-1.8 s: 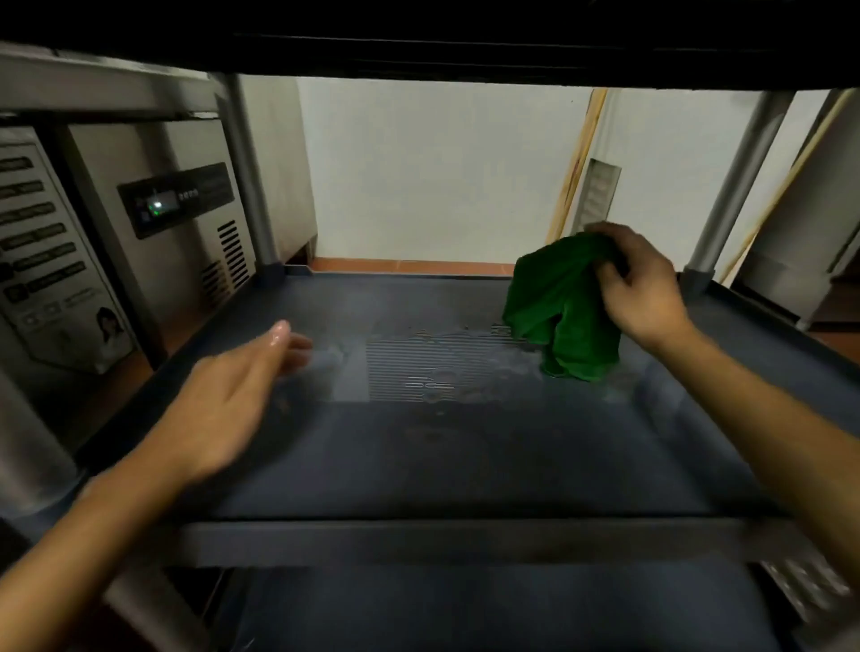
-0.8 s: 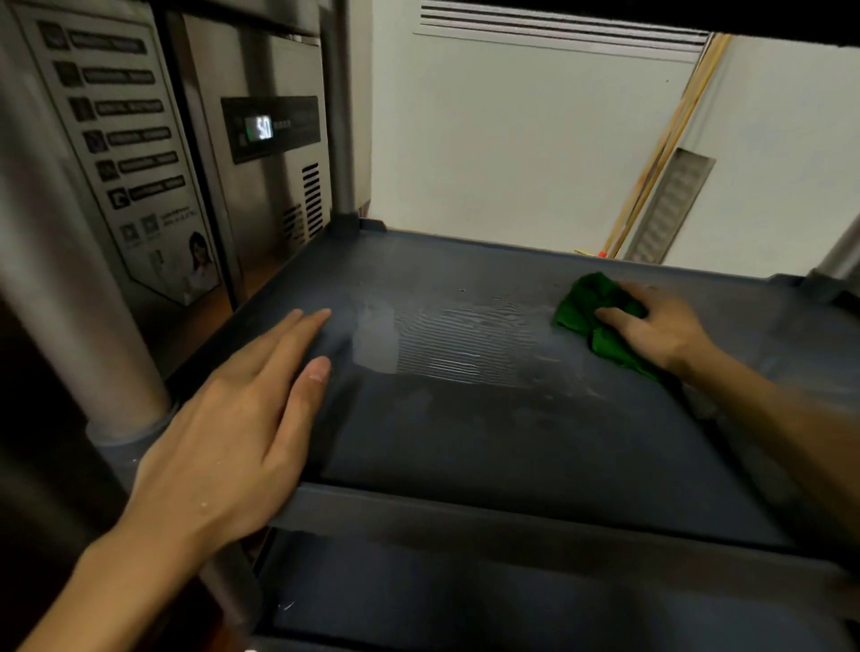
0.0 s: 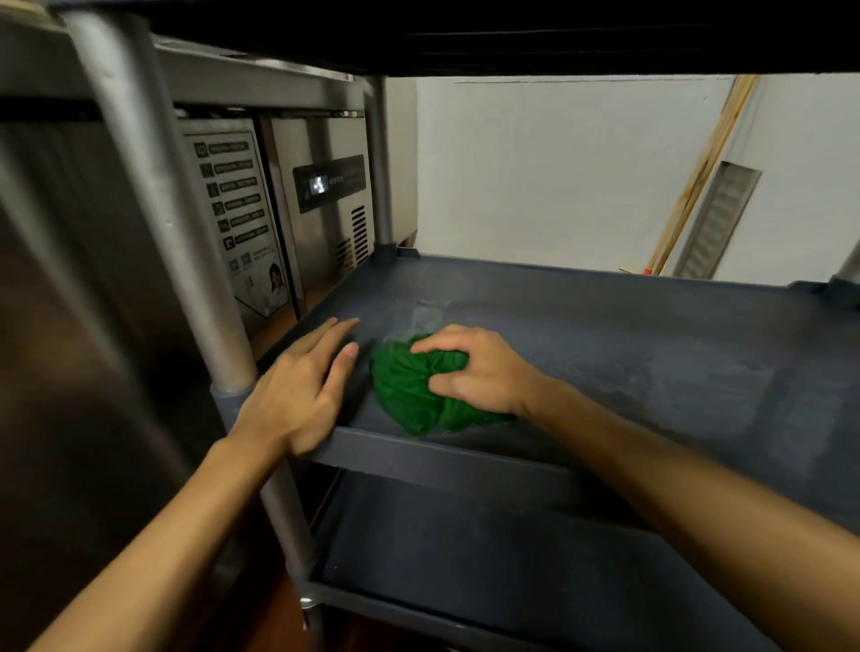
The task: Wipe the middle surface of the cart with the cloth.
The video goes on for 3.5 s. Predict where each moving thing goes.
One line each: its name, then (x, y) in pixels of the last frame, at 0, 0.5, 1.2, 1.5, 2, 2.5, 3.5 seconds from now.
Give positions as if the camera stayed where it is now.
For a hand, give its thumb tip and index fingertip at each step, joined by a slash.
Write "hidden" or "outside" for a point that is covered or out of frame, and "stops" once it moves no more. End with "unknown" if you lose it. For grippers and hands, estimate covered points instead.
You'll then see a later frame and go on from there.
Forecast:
green cloth: (423, 386) (625, 421) (590, 380) (521, 329) (455, 279) (404, 315) (567, 394)
left hand: (351, 345)/(353, 321) (351, 353)/(356, 326) (386, 378)/(374, 319) (387, 373)/(366, 307) (376, 361)/(351, 296) (381, 324)/(367, 280) (391, 321)/(373, 284)
right hand: (429, 385)/(410, 352) (665, 441)/(640, 403) (535, 386)/(579, 337) (486, 333)/(514, 300) (434, 281)/(452, 264) (385, 320)/(396, 295) (578, 429)/(538, 400)

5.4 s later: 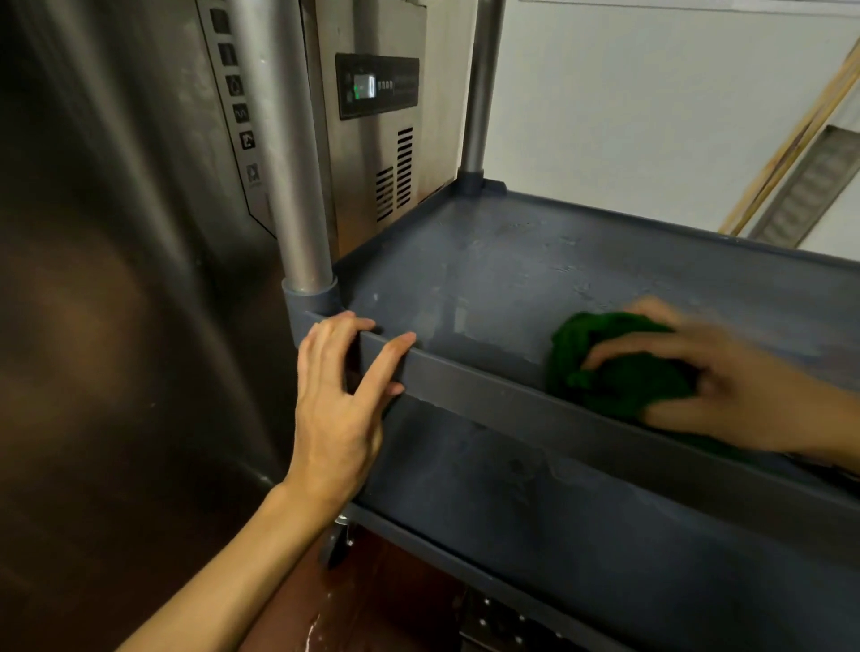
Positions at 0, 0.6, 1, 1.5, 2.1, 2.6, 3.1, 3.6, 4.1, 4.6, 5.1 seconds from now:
green cloth: (618, 367) (409, 263) (480, 225) (684, 241) (590, 286) (642, 337) (763, 370) outside outside (723, 258) (736, 341)
grey three-shelf utility cart: (645, 336) (627, 320) (622, 309) (655, 323) (713, 332) (725, 344) stops
left hand: (387, 367)/(392, 324) (421, 262)/(392, 318) (447, 265)/(403, 311) (447, 255)/(428, 303) (454, 255)/(460, 272) (460, 262)/(460, 263) (811, 337)/(721, 274) (838, 391)/(722, 316) (806, 399)/(736, 319) (766, 362)/(721, 282) (739, 345)/(705, 276)
right hand: (636, 424)/(589, 379) (403, 281)/(387, 249) (473, 230)/(471, 204) (670, 238)/(689, 223) (578, 294)/(580, 260) (648, 375)/(621, 331) (739, 402)/(713, 345) outside outside (709, 249)/(723, 240) (713, 345)/(704, 306)

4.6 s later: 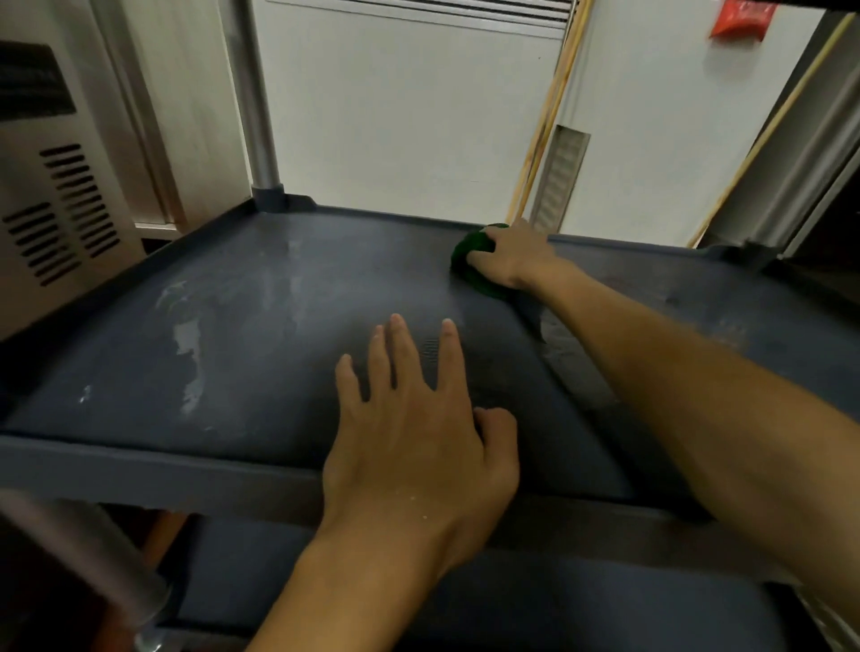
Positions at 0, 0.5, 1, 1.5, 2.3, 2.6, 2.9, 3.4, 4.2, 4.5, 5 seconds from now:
green cloth: (481, 258) (485, 360) (728, 437) (809, 358) (539, 335) (648, 396) (680, 345) (603, 266) (580, 296) (537, 267) (433, 246)
left hand: (493, 401)/(447, 306) (468, 384)/(429, 303) (462, 388)/(415, 328) (518, 417)/(459, 337) (483, 387)/(432, 321) (476, 404)/(422, 333) (511, 433)/(465, 349) (536, 431)/(476, 338) (548, 428)/(478, 334) (560, 418)/(495, 324) (92, 298)/(159, 314)
right hand: (465, 253)/(479, 240) (462, 375)/(452, 326) (738, 480)/(692, 408) (794, 350)/(807, 327) (519, 352)/(518, 305) (650, 433)/(617, 367) (671, 358)/(657, 311) (623, 221)/(588, 241) (556, 295)/(568, 260) (527, 260)/(543, 246) (420, 234)/(443, 233)

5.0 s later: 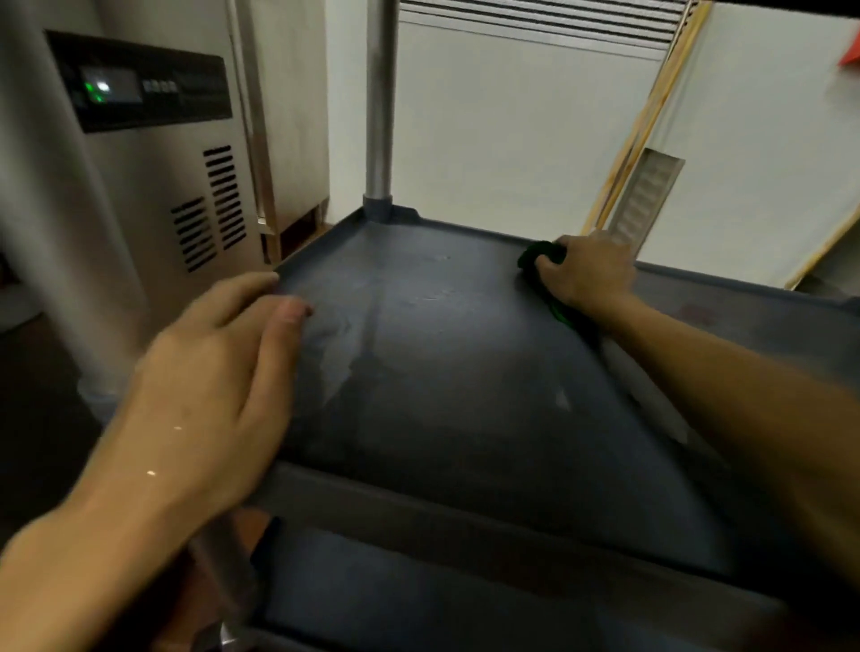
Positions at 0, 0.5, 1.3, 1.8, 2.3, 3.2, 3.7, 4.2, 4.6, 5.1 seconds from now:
green cloth: (546, 269) (324, 264) (397, 433) outside outside (714, 373) outside outside (857, 346) (680, 330)
left hand: (302, 304)/(327, 318) (268, 292)/(272, 228) (257, 303)/(289, 272) (292, 306)/(297, 293) (629, 428)/(558, 335) (643, 398)/(585, 322) unknown
right hand: (537, 256)/(555, 256) (309, 244)/(317, 239) (384, 455)/(360, 425) outside outside (696, 349)/(682, 338) outside outside (843, 330)/outside (670, 314)/(681, 303)

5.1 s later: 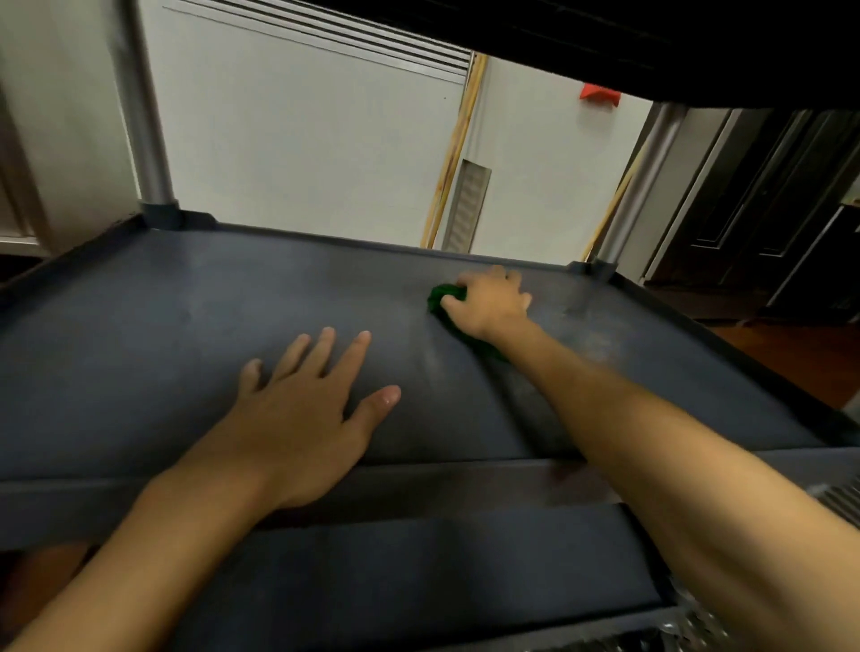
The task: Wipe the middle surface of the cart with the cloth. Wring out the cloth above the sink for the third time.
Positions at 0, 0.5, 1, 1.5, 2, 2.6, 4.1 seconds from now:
green cloth: (457, 309) (436, 397) hidden hidden hidden hidden hidden
left hand: (390, 383)/(368, 320) (404, 360)/(370, 322) unknown
right hand: (444, 297)/(457, 287) (410, 355)/(398, 345) unknown

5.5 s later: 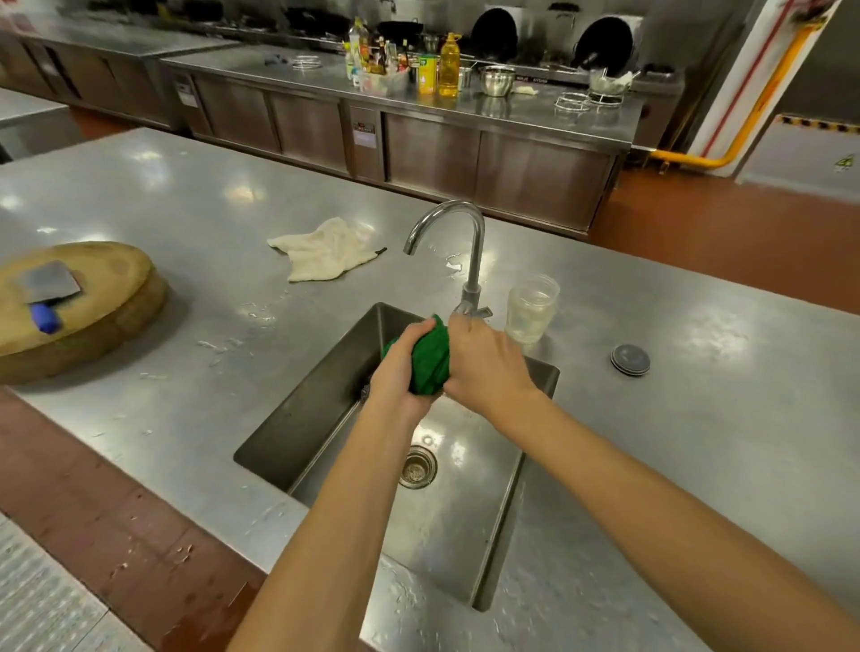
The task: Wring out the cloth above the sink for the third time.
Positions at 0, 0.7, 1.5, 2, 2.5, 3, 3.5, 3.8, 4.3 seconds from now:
green cloth: (429, 358) (423, 346) (438, 347) (447, 348) (550, 386) outside hidden hidden hidden
left hand: (443, 325)/(443, 335) (428, 335)/(415, 322) (438, 335)/(441, 327) (453, 336)/(463, 326) (565, 338)/(560, 336) outside unknown
right hand: (448, 365)/(453, 330) (419, 394)/(429, 372) (427, 403)/(439, 397) (423, 402)/(445, 386) (544, 397)/(536, 391) outside unknown

